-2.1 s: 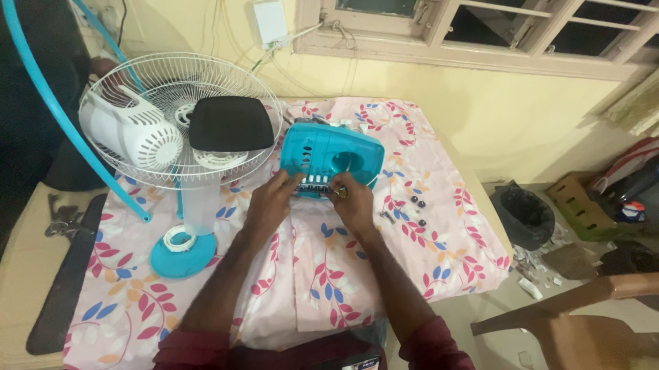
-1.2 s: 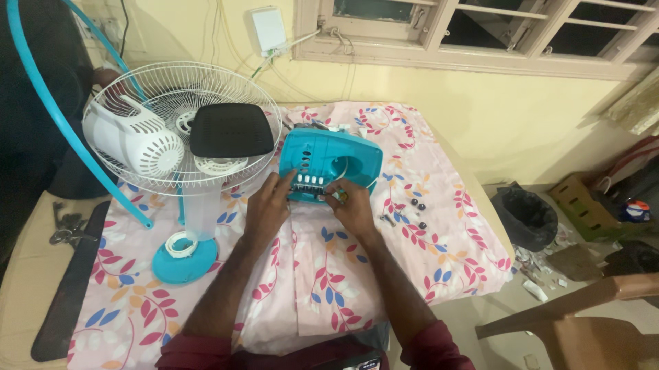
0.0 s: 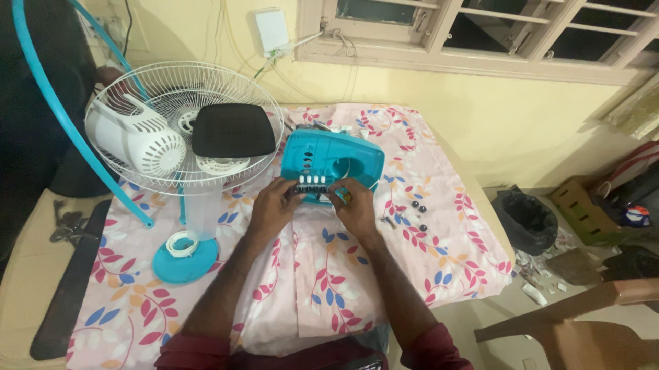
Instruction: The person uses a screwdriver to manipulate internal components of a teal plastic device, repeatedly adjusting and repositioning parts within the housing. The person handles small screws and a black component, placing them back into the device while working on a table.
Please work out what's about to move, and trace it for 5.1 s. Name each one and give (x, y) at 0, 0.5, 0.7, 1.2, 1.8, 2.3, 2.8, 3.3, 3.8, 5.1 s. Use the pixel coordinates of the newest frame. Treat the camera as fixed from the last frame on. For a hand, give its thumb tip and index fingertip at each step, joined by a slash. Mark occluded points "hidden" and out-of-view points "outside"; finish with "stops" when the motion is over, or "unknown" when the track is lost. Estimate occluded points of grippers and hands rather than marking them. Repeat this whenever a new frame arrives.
black switch block with white buttons: (312, 187) (312, 189) (306, 184) (300, 176) (303, 178) (303, 177) (298, 171) (301, 172) (305, 176) (313, 183)
small yellow-handled screwdriver: (345, 196) (345, 196) (350, 193) (361, 189) (342, 194) (342, 195) (372, 178) (356, 183) (342, 187) (348, 185)
white cylindrical capacitor: (324, 198) (324, 198) (324, 198) (324, 198) (324, 198) (329, 196) (348, 186) (337, 184) (335, 189) (335, 193)
left hand: (304, 197)/(298, 182) (301, 198)/(297, 183) (296, 194)/(293, 180) (289, 186)/(292, 178) (292, 187)/(297, 179) (292, 187)/(299, 180) (288, 184)/(296, 185) (291, 185)/(301, 187) (293, 185)/(302, 189) (299, 192)/(305, 187)
right hand: (328, 193)/(334, 185) (331, 193)/(335, 185) (336, 187)/(341, 179) (344, 182)/(349, 175) (335, 198)/(336, 185) (330, 201)/(334, 180) (358, 180)/(353, 180) (337, 188)/(347, 166) (334, 192)/(337, 177) (340, 197)/(343, 179)

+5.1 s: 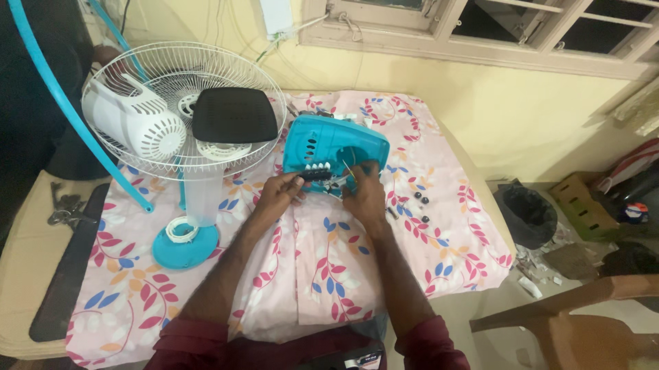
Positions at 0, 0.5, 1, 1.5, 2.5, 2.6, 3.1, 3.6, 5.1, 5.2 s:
black switch block with white buttons: (316, 173) (315, 174) (315, 172) (312, 169) (309, 168) (310, 169) (301, 160) (306, 165) stops
white cylindrical capacitor: (339, 183) (335, 181) (339, 174) (335, 170) (328, 166) (329, 165) (328, 159) (329, 156) (334, 163) (334, 164)
left hand: (302, 181)/(308, 176) (301, 182)/(308, 182) (301, 181)/(308, 180) (300, 179)/(307, 182) (296, 176)/(302, 177) (296, 176)/(302, 175) (290, 172)/(297, 176) (293, 173)/(287, 159) (294, 175)/(297, 169) (295, 174)/(297, 169)
right hand: (344, 188)/(347, 169) (339, 186)/(345, 172) (339, 184)/(346, 169) (340, 179)/(344, 167) (336, 173)/(337, 169) (335, 172)/(340, 167) (338, 164)/(342, 159) (338, 159)/(342, 153) (342, 165)/(348, 158) (343, 165)/(352, 153)

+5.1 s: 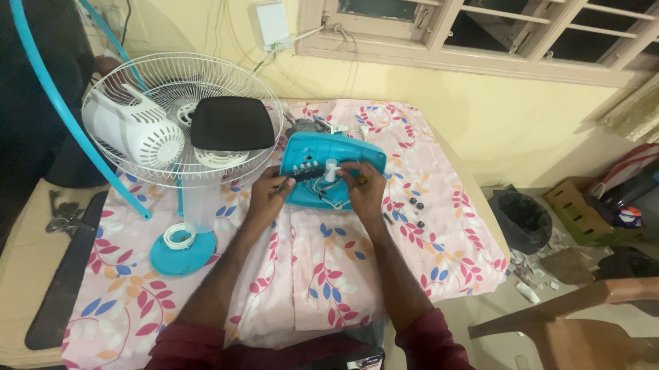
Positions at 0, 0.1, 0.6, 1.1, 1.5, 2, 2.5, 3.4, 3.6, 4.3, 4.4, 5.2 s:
small yellow-handled screwdriver: (360, 179) (360, 179) (357, 178) (356, 178) (358, 179) (353, 180) (346, 186) (350, 184) (349, 184) hidden hidden hidden
white cylindrical capacitor: (331, 170) (331, 171) (329, 170) (327, 170) (326, 172) (319, 189) stops
left hand: (292, 182)/(295, 176) (293, 181)/(295, 176) (293, 181)/(295, 175) (293, 182)/(296, 174) (294, 182)/(295, 173) (295, 182)/(294, 173) (296, 181)/(292, 172) (296, 188)/(294, 176) (297, 189)/(293, 169) (292, 190)/(301, 166) (292, 190)/(302, 168) (296, 194)/(294, 159)
right hand: (339, 172)/(345, 164) (339, 171)/(349, 159) (337, 170)/(341, 161) (336, 169)/(339, 161) (339, 173)/(342, 167) (343, 173)/(340, 168) (327, 179)/(326, 168) (333, 181)/(332, 177) (332, 181)/(330, 175) (331, 191)/(323, 170) (330, 195)/(323, 173) (327, 190)/(323, 173)

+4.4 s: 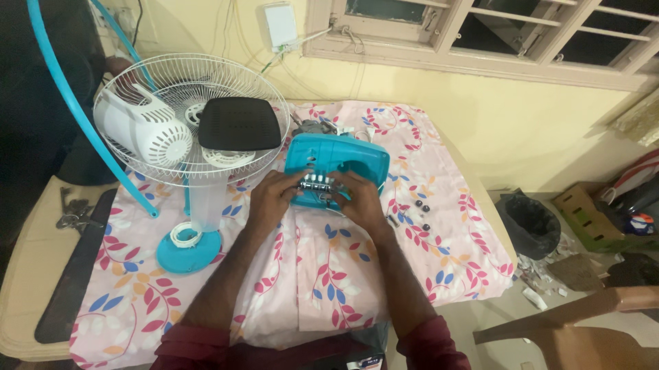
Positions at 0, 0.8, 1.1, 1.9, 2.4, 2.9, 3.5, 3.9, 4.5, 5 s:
right hand: (335, 197)/(329, 174) (332, 191)/(328, 174) (333, 187)/(334, 178) (335, 188)/(336, 185) (333, 191)/(332, 187) (337, 189)/(333, 168) (334, 192)/(330, 173) (332, 192)/(328, 173) (332, 199)/(318, 174) (333, 193)/(319, 175)

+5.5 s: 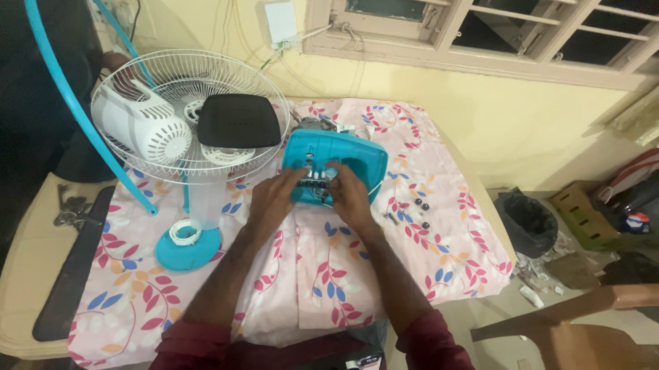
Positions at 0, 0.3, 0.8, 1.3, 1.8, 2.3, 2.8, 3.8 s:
black switch block with white buttons: (313, 182) (313, 184) (310, 184) (310, 183) (312, 183) (313, 180) (315, 177) (312, 168)
left hand: (289, 194)/(305, 171) (291, 195)/(307, 168) (288, 192)/(301, 170) (291, 190)/(300, 171) (288, 189)/(300, 169) (289, 185)/(298, 166) (295, 182)/(295, 176) (298, 180)/(294, 172)

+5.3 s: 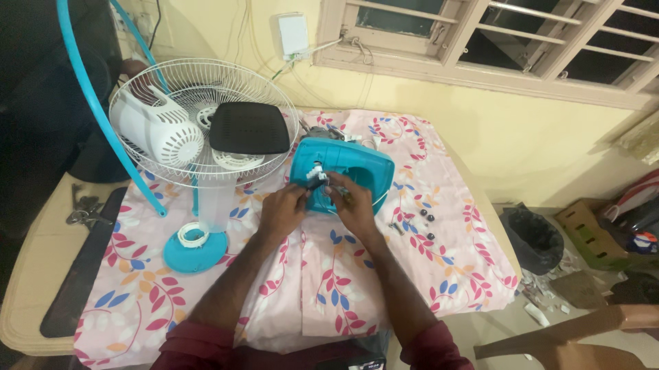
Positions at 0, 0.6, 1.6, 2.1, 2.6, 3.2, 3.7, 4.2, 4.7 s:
teal plastic fan base housing: (341, 176) (341, 176) (352, 183) (351, 185) (351, 185) stops
black switch block with white buttons: (315, 180) (319, 180) (328, 187) (326, 187) (325, 188) (325, 186) (320, 183) stops
white cylindrical capacitor: (336, 192) (336, 192) (336, 192) (336, 192) (336, 192) (336, 192) (336, 192) (342, 186) (345, 179)
left hand: (306, 195)/(306, 194) (289, 183)/(278, 166) (306, 197)/(301, 183) (319, 199)/(302, 182) (318, 200)/(303, 183) (319, 198)/(302, 182) (313, 194)/(298, 176) stops
right hand: (327, 189)/(328, 174) (326, 181)/(328, 179) (337, 183)/(338, 179) (334, 183)/(338, 174) (332, 182)/(334, 174) (358, 172)/(360, 168) (352, 185)/(358, 180) (352, 191)/(356, 177) (356, 178)/(362, 174)

